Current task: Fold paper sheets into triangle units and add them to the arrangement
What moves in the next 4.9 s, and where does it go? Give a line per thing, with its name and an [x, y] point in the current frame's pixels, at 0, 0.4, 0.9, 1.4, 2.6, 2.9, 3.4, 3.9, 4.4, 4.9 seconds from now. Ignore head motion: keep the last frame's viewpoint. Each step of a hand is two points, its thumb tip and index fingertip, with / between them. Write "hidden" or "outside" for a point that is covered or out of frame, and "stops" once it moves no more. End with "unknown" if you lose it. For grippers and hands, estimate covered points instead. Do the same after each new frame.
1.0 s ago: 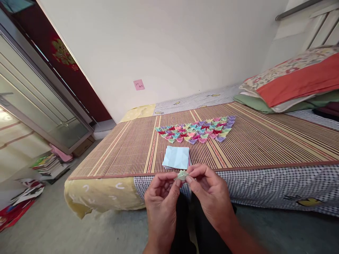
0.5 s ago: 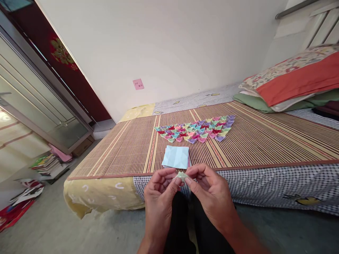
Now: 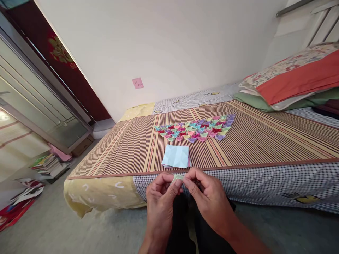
small light green folded paper unit: [179, 179] [181, 179] [181, 178] [183, 180] [187, 185] [186, 184] [187, 182] [188, 183] [189, 185] [186, 183]
left hand: [179, 178]/[178, 184] [180, 179]/[179, 187] [181, 179]/[183, 189] [178, 178]/[178, 178] [188, 183]/[187, 186] [183, 185]/[188, 186] [183, 184]/[187, 188] [183, 182]/[190, 183] [185, 185]/[192, 186] [184, 184]/[187, 185]
right hand: [183, 176]/[186, 189] [183, 179]/[186, 192] [187, 178]/[190, 192] [188, 177]/[189, 191] [194, 174]/[194, 183] [194, 176]/[193, 181] [196, 175]/[195, 181] [199, 177]/[192, 182] [197, 183]/[188, 184] [194, 182]/[188, 186]

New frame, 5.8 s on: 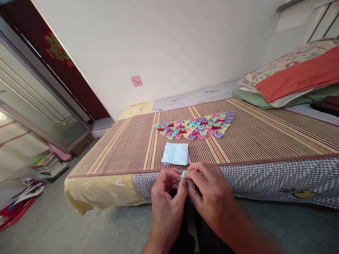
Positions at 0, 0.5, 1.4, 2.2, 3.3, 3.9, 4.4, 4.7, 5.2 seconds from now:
small light green folded paper unit: [184, 175] [183, 180] [181, 181] [185, 181] [187, 185] [188, 186] [189, 187] [187, 187] [187, 185]
left hand: [182, 177]/[182, 182] [178, 177]/[178, 178] [177, 181]/[177, 175] [180, 180]/[183, 179] [183, 180]/[184, 183] [185, 182]/[185, 185] [185, 183]/[186, 184] [183, 180]/[185, 183] [179, 178]/[185, 181]
right hand: [191, 176]/[187, 182] [191, 180]/[187, 186] [190, 179]/[184, 183] [193, 180]/[187, 183] [195, 181]/[192, 186] [195, 184]/[191, 189] [191, 186]/[189, 189] [194, 185]/[190, 190] [195, 180]/[193, 189]

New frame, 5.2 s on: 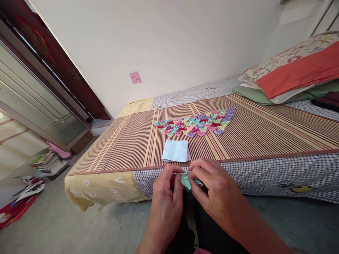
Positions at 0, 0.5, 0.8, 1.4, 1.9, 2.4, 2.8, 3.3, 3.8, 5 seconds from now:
small light green folded paper unit: [186, 181] [188, 183] [187, 183] [190, 180] [188, 175] [189, 173] [187, 172] [187, 173] [186, 175] [185, 179]
left hand: [179, 174]/[185, 177] [181, 179]/[190, 185] [189, 186]/[194, 184] [187, 178]/[198, 181] [183, 176]/[193, 179] [183, 176]/[192, 179] [186, 179]/[195, 179] [182, 174]/[189, 175] [181, 175]/[191, 175] [179, 168]/[192, 169]
right hand: [195, 176]/[193, 185] [195, 177]/[191, 186] [195, 177]/[191, 185] [198, 174]/[194, 182] [197, 172]/[192, 171] [196, 173]/[190, 175] [194, 170]/[192, 176] [196, 172]/[184, 168] [191, 171]/[187, 179] [191, 171]/[191, 181]

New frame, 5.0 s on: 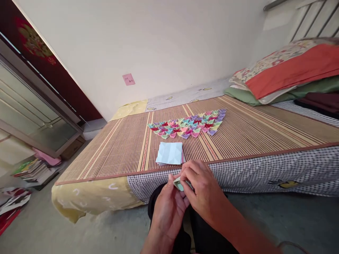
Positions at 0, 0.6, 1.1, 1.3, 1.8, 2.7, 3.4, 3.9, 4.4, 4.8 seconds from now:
small light green folded paper unit: [179, 184] [185, 167] [189, 158] [199, 144] [203, 135] hidden [203, 133] stops
stack of colored paper sheets: [170, 154] [170, 154] [170, 154] [170, 154] [170, 154] [170, 154] [170, 154] [169, 156] [153, 157] [151, 155]
light blue paper sheet: [169, 153] [169, 153] [169, 153] [169, 153] [169, 153] [169, 153] [169, 153] [170, 155] [153, 158] [153, 157]
left hand: [172, 172]/[186, 173] [184, 171]/[188, 168] [185, 156]/[187, 151] [194, 158]/[193, 154] [199, 172]/[205, 168] [199, 173]/[205, 171] [158, 158]/[158, 153] [162, 160]/[159, 154] [145, 161]/[142, 157] [145, 160]/[148, 158]
right hand: [185, 175]/[184, 186] [189, 174]/[188, 180] [192, 159]/[191, 164] [203, 143]/[203, 146] [203, 132]/[204, 129] unknown

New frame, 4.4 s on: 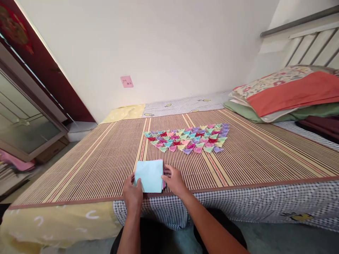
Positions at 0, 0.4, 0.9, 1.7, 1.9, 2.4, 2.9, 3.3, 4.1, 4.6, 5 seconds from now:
light blue paper sheet: [149, 176] [149, 175] [150, 173] [180, 206] [180, 199] [185, 197] [183, 209] [186, 215] [184, 215] [182, 220] [188, 214]
left hand: [138, 177]/[136, 172] [139, 178]/[142, 175] [135, 179]/[135, 174] [163, 197]/[159, 203] [161, 197]/[158, 201] [167, 201]/[155, 191] [183, 207]/[173, 197] [186, 208]/[180, 199] [181, 205]/[177, 197] [181, 207]/[178, 200] [198, 220]/[192, 209]
right hand: [161, 171]/[162, 165] [160, 192]/[155, 188] [165, 172]/[165, 174] [191, 186]/[192, 184] [193, 201]/[198, 202] [205, 196]/[212, 196] [201, 202]/[202, 191] [200, 206]/[205, 207] [207, 218]/[191, 217] [205, 224]/[199, 232] [206, 208]/[212, 226]

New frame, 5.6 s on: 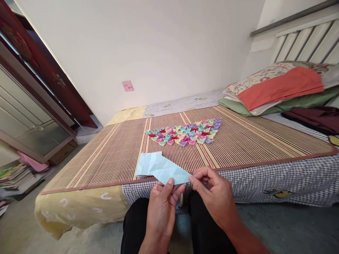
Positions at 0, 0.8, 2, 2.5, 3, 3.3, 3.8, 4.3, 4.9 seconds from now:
light blue paper sheet: [169, 171] [180, 172] [175, 176] [177, 175] [179, 179] [184, 184] [184, 186] [185, 186] [182, 191]
left hand: [177, 177]/[170, 177] [180, 179]/[180, 182] [175, 177]/[176, 175] [181, 179]/[179, 176] [177, 181]/[171, 172] [181, 184]/[178, 180] [181, 186]/[180, 185] [179, 186]/[176, 187] [176, 176]/[180, 190]
right hand: [191, 175]/[195, 181] [186, 173]/[191, 180] [187, 184]/[187, 190] [189, 176]/[192, 184] [197, 169]/[199, 178] [185, 172]/[182, 175] [184, 175]/[182, 179] [185, 183]/[188, 185] [188, 180]/[177, 180]

